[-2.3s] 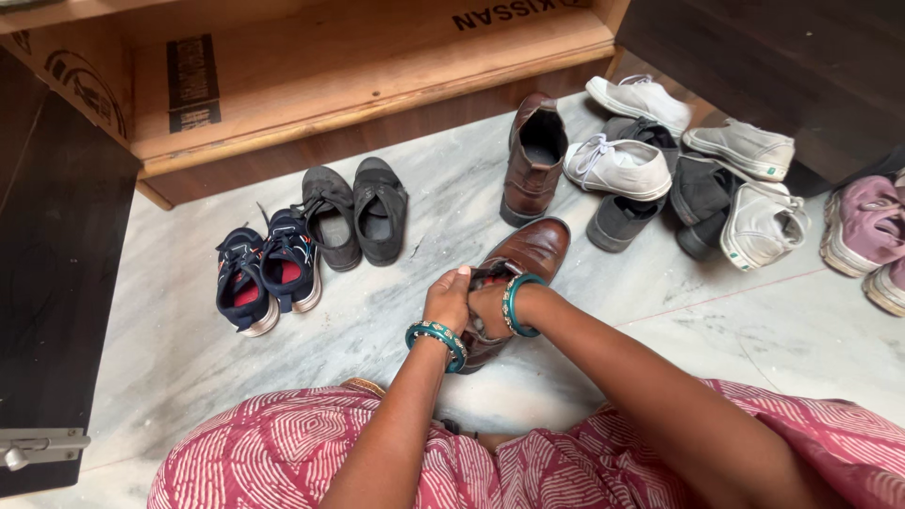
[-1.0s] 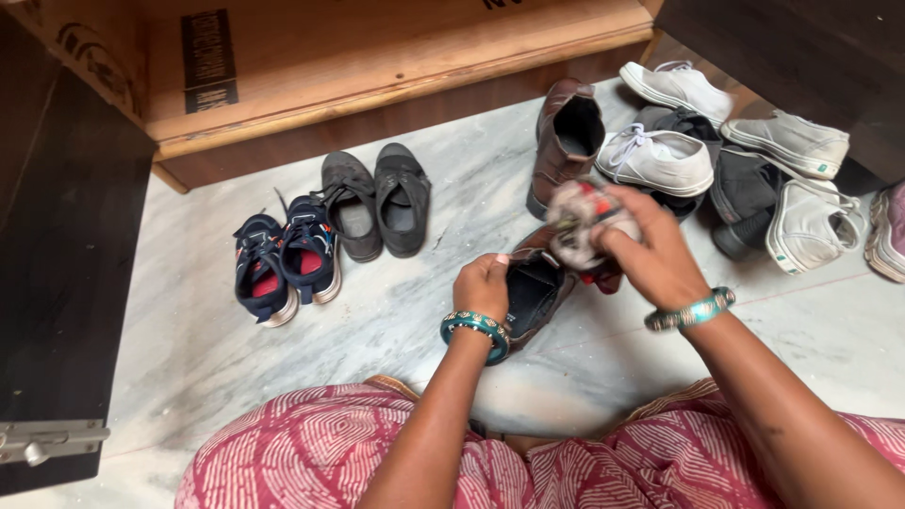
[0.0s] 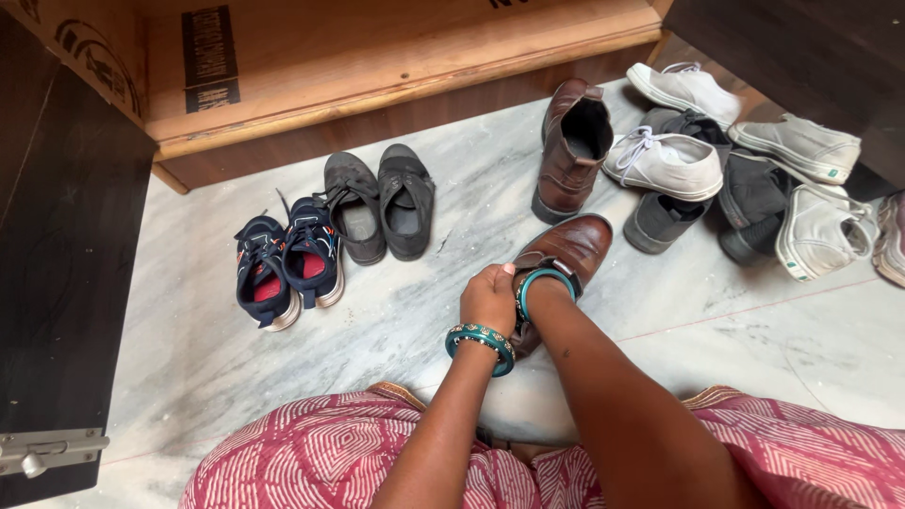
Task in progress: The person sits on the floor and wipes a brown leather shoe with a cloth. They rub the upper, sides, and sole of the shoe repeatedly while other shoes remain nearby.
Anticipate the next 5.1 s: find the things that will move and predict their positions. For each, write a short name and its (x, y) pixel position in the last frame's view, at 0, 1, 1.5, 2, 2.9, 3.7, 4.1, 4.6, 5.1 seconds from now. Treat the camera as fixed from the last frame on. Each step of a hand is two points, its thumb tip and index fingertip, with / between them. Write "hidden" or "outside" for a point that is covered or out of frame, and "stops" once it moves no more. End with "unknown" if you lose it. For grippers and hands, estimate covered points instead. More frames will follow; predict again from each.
brown leather ankle boot: (556, 271) (553, 271) (548, 276) (561, 292) (562, 275) (564, 288) (559, 285) (558, 288) (566, 274)
patterned cleaning cloth: hidden hidden (547, 318) (580, 250) (570, 289) (574, 279) (567, 256) (572, 279) (631, 243)
left hand: (507, 264)/(510, 273) (503, 258)/(506, 267) (502, 253)/(509, 263) (572, 270)/(555, 279) (536, 255)/(538, 262) (589, 307)/(551, 276) (587, 304)/(562, 301) (584, 317)/(563, 283) (565, 295)/(559, 290)
right hand: (520, 305)/(520, 302) (504, 311)/(509, 302) (530, 340)/(531, 332) (598, 240)/(589, 220) (571, 308)/(563, 265) (582, 283)/(563, 257) (592, 280)/(576, 251) (583, 282)/(559, 263) (639, 246)/(638, 219)

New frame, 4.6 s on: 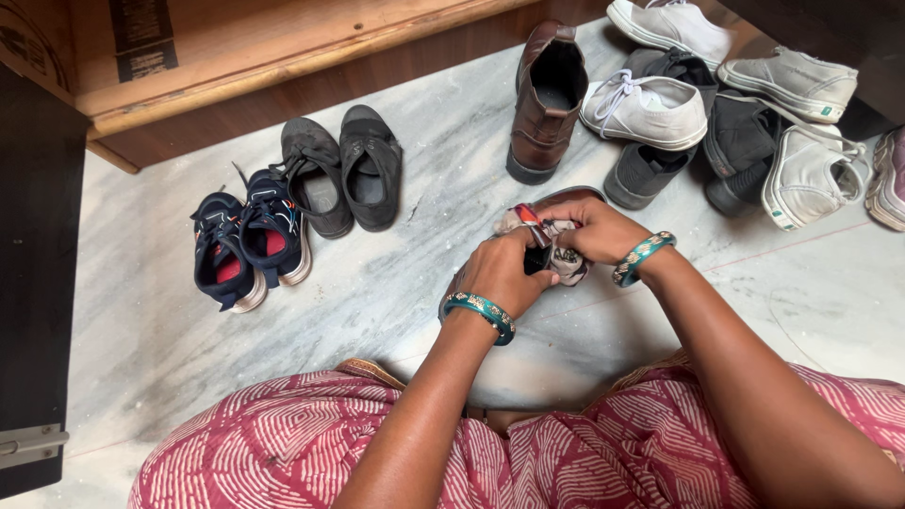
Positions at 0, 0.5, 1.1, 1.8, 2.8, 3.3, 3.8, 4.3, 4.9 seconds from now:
brown leather ankle boot: (529, 252) (537, 236) (521, 228) (520, 228) (497, 246) (501, 242) (517, 237) (521, 238) (500, 280)
patterned cleaning cloth: (549, 240) (611, 197) (585, 222) (573, 240) (544, 189) (537, 206) (584, 244) (572, 285) (515, 214)
left hand: (556, 280)/(535, 245) (536, 259)/(530, 254) (543, 253)/(526, 249) (542, 259)/(528, 224) (536, 266)/(525, 217) (537, 266)/(514, 215) (537, 263)/(510, 217) (532, 262)/(507, 203) (575, 321)/(586, 268)
right hand: (560, 243)/(535, 223) (620, 200)/(618, 172) (616, 217)/(600, 196) (598, 224)/(576, 213) (541, 230)/(516, 219) (554, 242)/(530, 205) (585, 246)/(597, 235) (567, 265)/(570, 273) (546, 226)/(516, 214)

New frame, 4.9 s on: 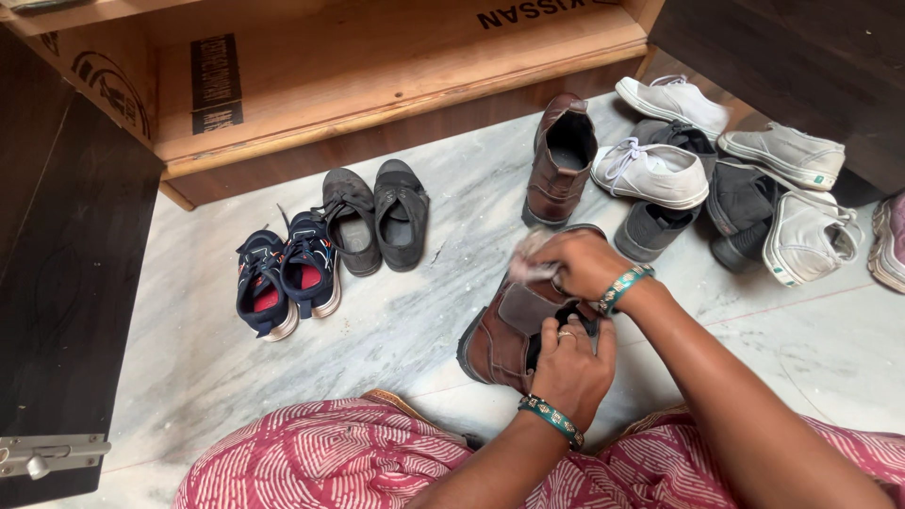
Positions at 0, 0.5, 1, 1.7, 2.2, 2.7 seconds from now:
brown leather ankle boot: (518, 322) (517, 321) (527, 280) (453, 218) (454, 243) (454, 243)
brown leather ankle boot: (560, 161) (560, 161) (560, 161) (550, 169) (546, 239) (544, 276)
patterned cleaning cloth: (532, 262) (544, 252) (605, 306) (566, 150) (567, 258) (612, 313)
left hand: (588, 365)/(599, 314) (584, 356)/(590, 306) (527, 304)/(537, 274) (484, 243)/(484, 213) (526, 283)/(522, 213) (566, 350)/(562, 334)
right hand: (561, 274)/(533, 262) (575, 269)/(544, 256) (625, 303)/(586, 294) (567, 189)/(572, 143) (591, 267)/(560, 249) (608, 294)/(610, 288)

